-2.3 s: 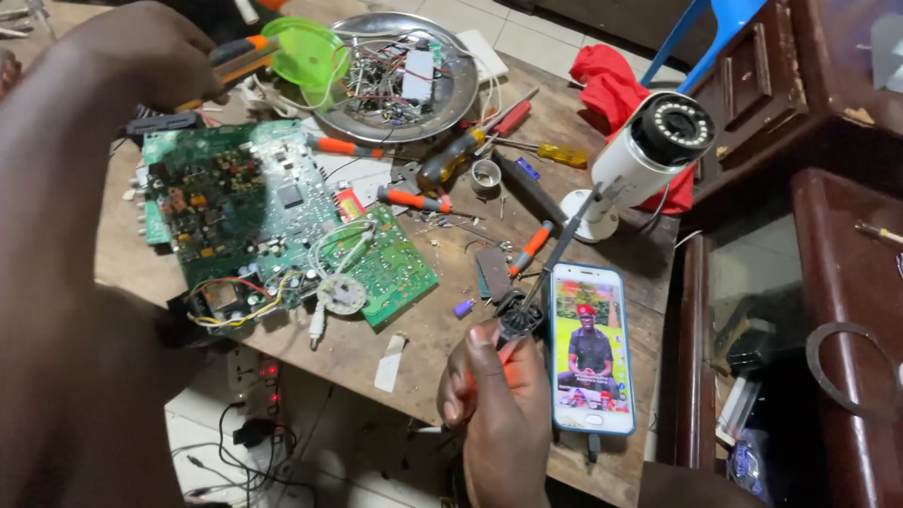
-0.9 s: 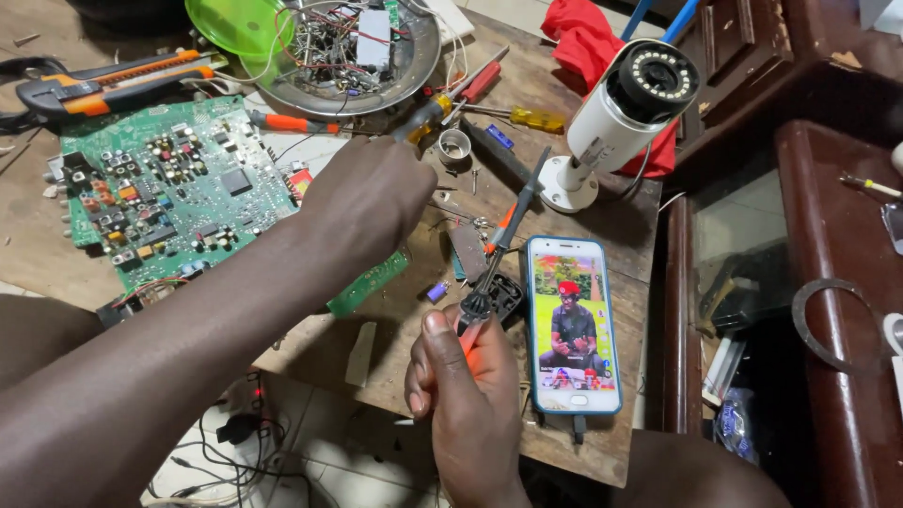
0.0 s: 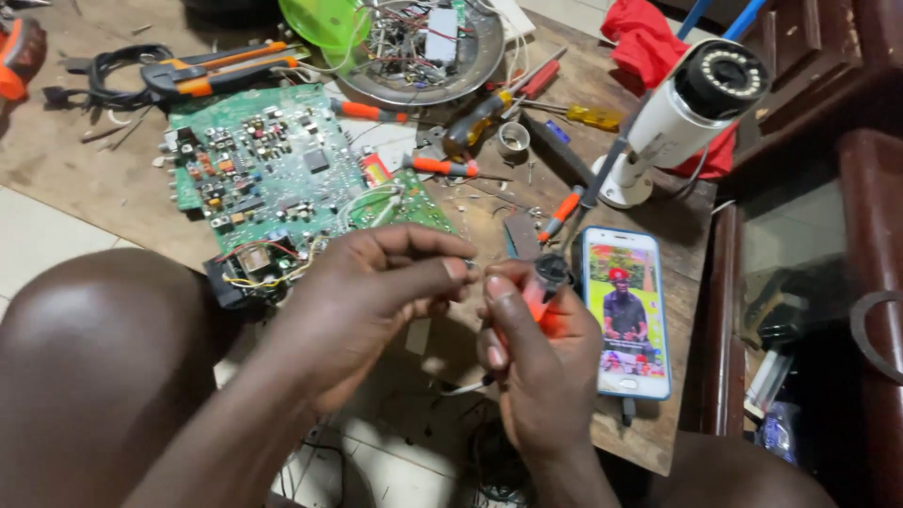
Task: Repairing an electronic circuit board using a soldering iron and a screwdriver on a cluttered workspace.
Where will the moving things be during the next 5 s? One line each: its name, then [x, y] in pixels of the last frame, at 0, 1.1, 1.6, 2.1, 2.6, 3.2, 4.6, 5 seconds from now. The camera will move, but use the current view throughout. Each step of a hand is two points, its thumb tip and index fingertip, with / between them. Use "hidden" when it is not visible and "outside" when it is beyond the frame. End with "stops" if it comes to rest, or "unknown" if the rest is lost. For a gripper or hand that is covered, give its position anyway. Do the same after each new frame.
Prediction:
soldering iron with glowing orange handle: [552, 270] [564, 268] [564, 279] [581, 280] [455, 350] [485, 337] [594, 298] [577, 296]
tiny black electronic component with metal legs: [474, 267] [495, 292] [493, 290] hidden hidden hidden [491, 294] [484, 297]
left hand: [452, 275]/[470, 259] [469, 300]/[486, 297] [470, 298]/[480, 301] [463, 270]/[474, 282] [406, 221]/[427, 231] [373, 216]/[400, 227] [475, 281]/[479, 309] [472, 284]/[478, 309]
right hand: [502, 290]/[498, 276] [505, 312]/[506, 292] [505, 310]/[508, 293] [544, 284]/[532, 323] [403, 388]/[420, 289] [398, 361]/[406, 356] [501, 320]/[509, 298] [494, 322]/[498, 307]

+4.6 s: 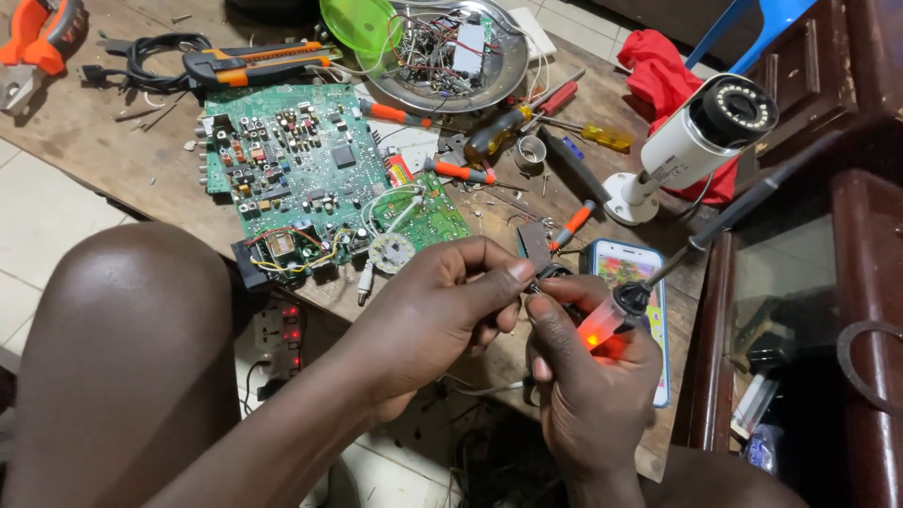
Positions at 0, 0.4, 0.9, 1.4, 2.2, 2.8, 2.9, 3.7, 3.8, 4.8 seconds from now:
soldering iron with glowing orange handle: [632, 298] [615, 295] [604, 296] [587, 283] [604, 273] [580, 283] [576, 286] [595, 274] [595, 274] [605, 269]
tiny black electronic component with metal legs: [533, 286] [526, 288] [529, 299] [536, 307] [538, 292] [538, 296] [538, 297] [536, 303] [536, 304] [536, 294]
left hand: [522, 272]/[522, 299] [518, 274]/[520, 299] [519, 286]/[514, 319] [520, 294]/[512, 323] [525, 280]/[530, 292] [544, 299]/[535, 318] [536, 301]/[532, 319] [530, 285]/[524, 317] [528, 286]/[523, 321] [528, 275]/[526, 317]
right hand: [540, 311]/[548, 292] [532, 314]/[537, 300] [535, 319]/[545, 308] [540, 324]/[538, 308] [549, 310]/[549, 296] [541, 318]/[551, 336] [537, 321]/[541, 328] [562, 309]/[548, 305] [560, 310]/[548, 306] [542, 317]/[544, 283]

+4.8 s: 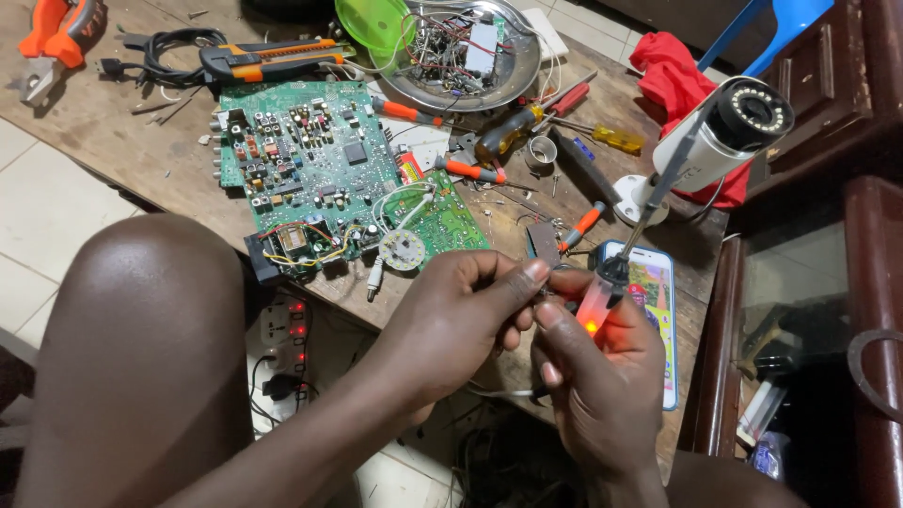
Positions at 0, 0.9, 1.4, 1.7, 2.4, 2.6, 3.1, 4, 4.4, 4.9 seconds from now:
soldering iron with glowing orange handle: [615, 270] [611, 275] [682, 264] [702, 248] [659, 252] [647, 249] stops
small green circuit board with white wires: [443, 223] [460, 231] [532, 230] [547, 256] [543, 269] [540, 275] [548, 271] [549, 273] [550, 276] [554, 279]
tiny black electronic component with metal legs: [545, 294] [570, 279] [585, 270] [590, 256] [571, 258] [561, 257] [559, 255] [562, 257] hidden hidden
left hand: [537, 274]/[535, 316] [452, 265]/[440, 189] [499, 190]/[551, 219] [508, 215]/[562, 214] [496, 222]/[561, 254] [510, 235]/[558, 260] [526, 244]/[585, 258] [525, 247]/[577, 271] [527, 246]/[575, 283] [545, 253]/[607, 261]
right hand: [550, 317]/[553, 283] [548, 306]/[552, 291] [598, 294]/[601, 264] [604, 278]/[615, 256] [577, 282]/[582, 260] stops

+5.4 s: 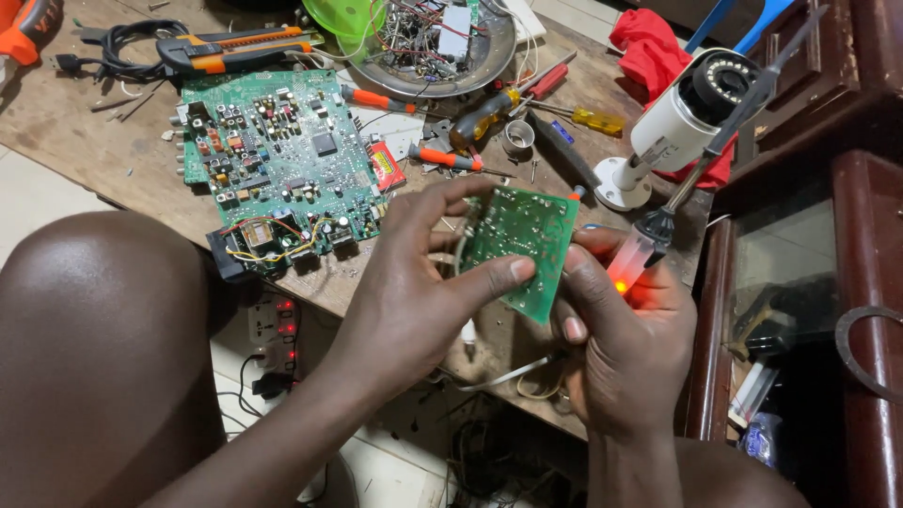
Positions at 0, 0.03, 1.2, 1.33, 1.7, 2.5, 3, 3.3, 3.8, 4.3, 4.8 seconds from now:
soldering iron with glowing orange handle: [655, 227] [654, 226] [591, 235] [582, 239] [592, 241] [584, 241] [592, 242] [597, 245] [597, 244] [588, 237] [612, 227]
small green circuit board with white wires: [518, 250] [515, 250] [479, 302] [476, 312] [480, 305] [484, 283] [488, 285] [492, 291] [491, 292] [492, 288] [489, 282]
left hand: [519, 275]/[494, 188] [519, 275]/[487, 183] [474, 300]/[490, 266] [479, 307]/[501, 295] [487, 297]/[500, 292] [486, 276]/[495, 265] [494, 282]/[507, 269] [497, 287]/[510, 273] [493, 286]/[502, 280] [490, 290]/[502, 277] [489, 277]/[506, 266]
right hand: [574, 261]/[580, 243] [578, 262]/[580, 243] [548, 298]/[537, 267] [546, 302]/[535, 270] [549, 296]/[540, 271] [528, 278]/[535, 261] [538, 276]/[541, 263] [547, 282]/[548, 268] [549, 283]/[545, 272] [541, 289]/[539, 277] [544, 281]/[547, 256]

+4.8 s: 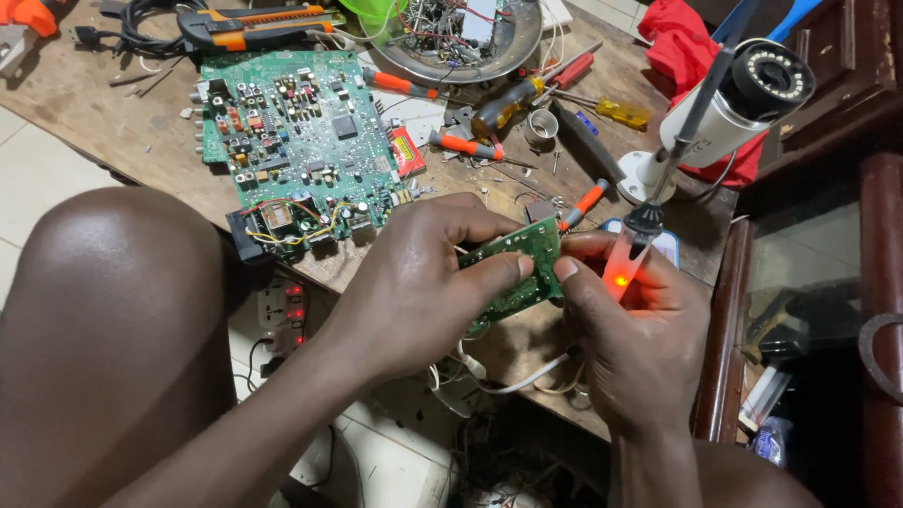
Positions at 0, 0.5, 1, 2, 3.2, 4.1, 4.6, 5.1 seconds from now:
soldering iron with glowing orange handle: [643, 222] [619, 229] [583, 234] [600, 229] [603, 233] [611, 231] [629, 238] [628, 242]
small green circuit board with white wires: [514, 274] [515, 273] [511, 271] [512, 286] [512, 292] [511, 291] [506, 284] [507, 280]
left hand: [518, 268]/[534, 257] [515, 280]/[529, 261] [506, 285]/[509, 284] [508, 287]/[516, 285] [513, 291]/[510, 277] [512, 290]/[518, 280] [514, 272]/[531, 251] [512, 264]/[541, 242]
right hand: [569, 274]/[572, 250] [563, 275]/[560, 261] [543, 281]/[553, 278] [563, 285]/[563, 261] [566, 288]/[563, 270] [568, 290]/[565, 273] [573, 284]/[576, 265] [570, 282]/[573, 262]

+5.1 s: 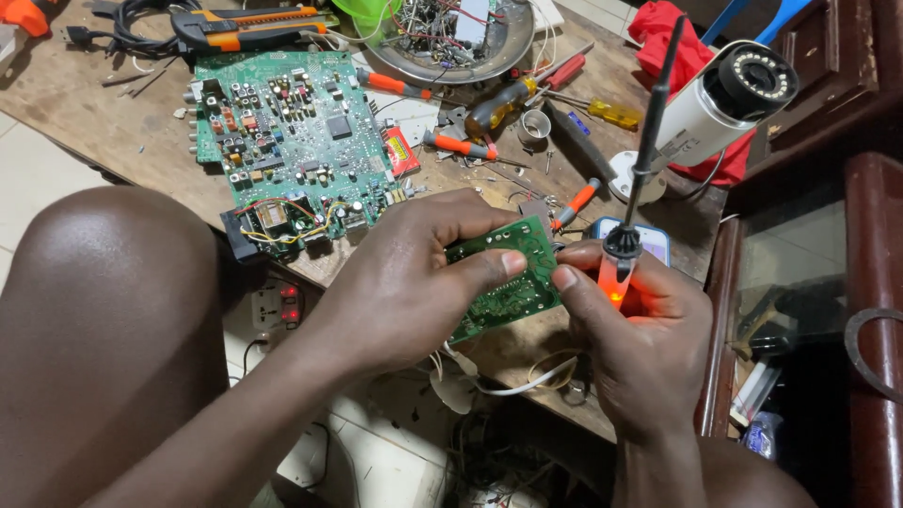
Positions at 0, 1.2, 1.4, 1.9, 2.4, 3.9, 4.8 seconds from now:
soldering iron with glowing orange handle: [622, 243] [502, 282] [489, 291] [487, 295] [492, 296] [482, 301] [485, 299]
small green circuit board with white wires: [504, 279] [399, 138] [400, 140] [402, 148] [407, 150] [426, 134] [438, 132]
left hand: [509, 264]/[537, 242] [396, 148]/[397, 97] [391, 150]/[396, 98] [396, 151]/[395, 105] [398, 154]/[399, 112] [399, 169]/[417, 133] [416, 168]/[428, 121]
right hand: [565, 281]/[568, 262] [494, 304]/[473, 285] [482, 313]/[461, 312] [479, 313]/[458, 325] [490, 310]/[466, 328] [465, 326]/[465, 354] [467, 323]/[472, 350]

